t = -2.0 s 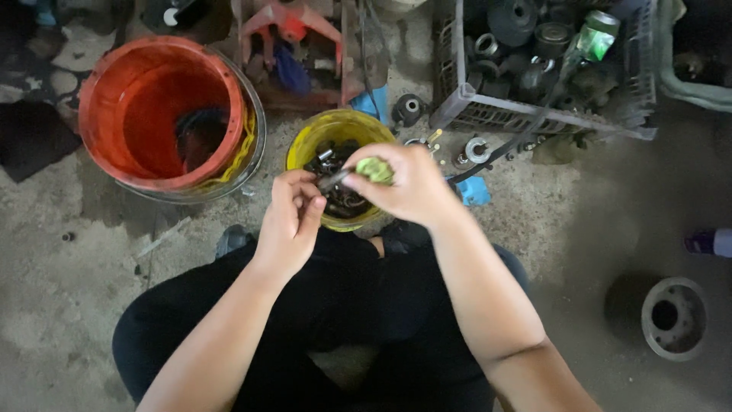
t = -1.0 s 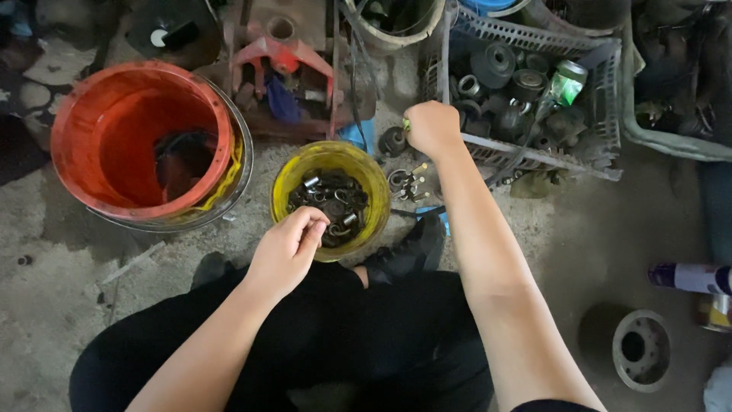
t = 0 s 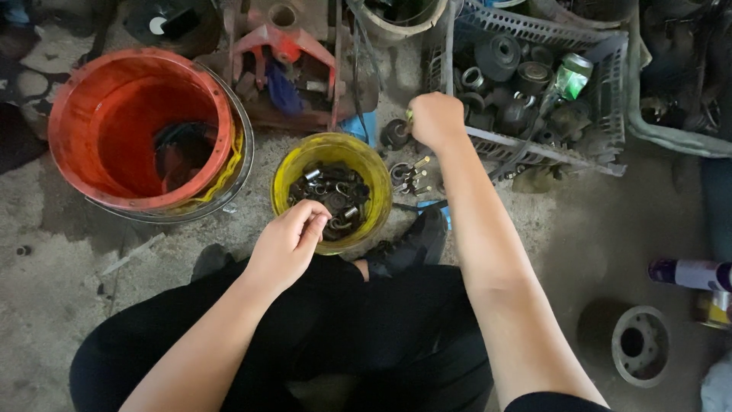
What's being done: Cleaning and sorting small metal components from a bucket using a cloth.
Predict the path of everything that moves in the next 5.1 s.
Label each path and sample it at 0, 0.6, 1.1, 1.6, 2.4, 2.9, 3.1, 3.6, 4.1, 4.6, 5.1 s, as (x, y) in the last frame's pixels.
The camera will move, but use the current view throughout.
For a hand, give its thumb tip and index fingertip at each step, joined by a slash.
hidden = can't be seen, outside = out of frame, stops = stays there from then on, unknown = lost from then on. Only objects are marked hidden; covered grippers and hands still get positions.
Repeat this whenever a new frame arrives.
yellow-green cloth: (409, 114) (478, 119) (314, 188) (303, 189) (312, 204) (317, 211) (327, 205) (336, 196) (331, 191) (317, 204) (315, 190)
flat metal washer: hidden hidden hidden hidden hidden hidden (309, 213) (316, 196) (312, 195) (304, 199) (306, 179)
left hand: (324, 219)/(325, 217) (307, 207)/(320, 206) (290, 192)/(292, 191) (281, 193)/(279, 183) (279, 197)/(278, 190) (277, 197)/(280, 193) (271, 193)/(283, 191) (303, 220)/(317, 216) (292, 206)/(294, 209) (265, 197)/(271, 199) (311, 224)/(308, 217)
right hand: (409, 130)/(419, 120) (451, 117)/(473, 96) (322, 205)/(314, 180) (327, 189)/(325, 187) (333, 207)/(331, 205) (340, 210)/(331, 205) (328, 223)/(324, 202) (335, 205)/(332, 179) (331, 207)/(327, 177) (320, 217)/(317, 198) (323, 201)/(325, 177)

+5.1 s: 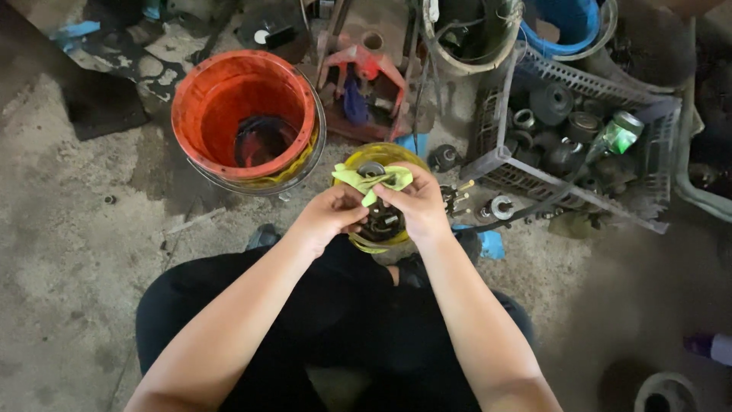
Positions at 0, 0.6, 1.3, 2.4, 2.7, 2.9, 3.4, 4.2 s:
yellow-green cloth: (374, 181) (373, 181) (367, 193) (344, 208) (360, 200) (358, 195) (361, 191) (365, 192)
flat metal washer: (371, 169) (366, 171) (362, 186) (343, 177) (350, 179) stops
left hand: (363, 210)/(361, 205) (353, 190)/(355, 180) (350, 190)/(353, 186) (332, 178)/(332, 171) (335, 178)/(337, 173) (332, 175)/(335, 172) (346, 187)/(350, 184) (342, 183)/(348, 182)
right hand: (381, 190)/(386, 171) (375, 189)/(381, 172) (364, 201)/(366, 182) (357, 211)/(347, 198) (370, 201)/(370, 193) (357, 199)/(357, 184) stops

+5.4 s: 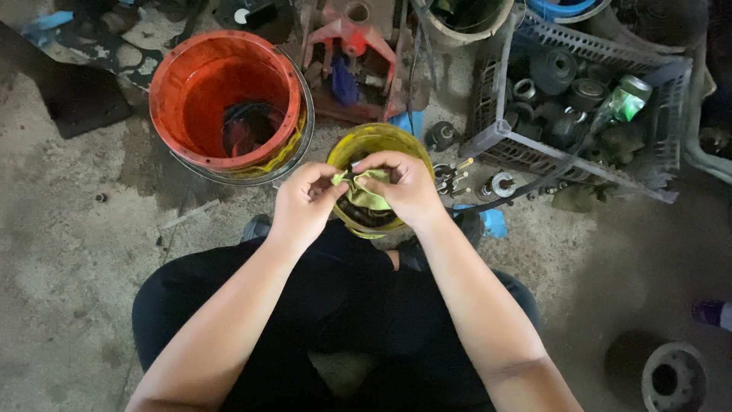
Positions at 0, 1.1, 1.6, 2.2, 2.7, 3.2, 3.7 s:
flat metal washer: (349, 175) (353, 174) (364, 186) (376, 187) (466, 127) (457, 123) (455, 123)
left hand: (345, 189)/(341, 178) (337, 179)/(337, 170) (344, 187)/(346, 178) (359, 201)/(365, 194) (349, 178)/(349, 170) (352, 184)/(351, 176) (350, 187)/(349, 179)
right hand: (361, 182)/(356, 165) (380, 193)/(364, 171) (378, 193)/(378, 185) (382, 187)/(384, 191) (474, 130)/(479, 132) (464, 127)/(470, 130) (462, 125)/(467, 129)

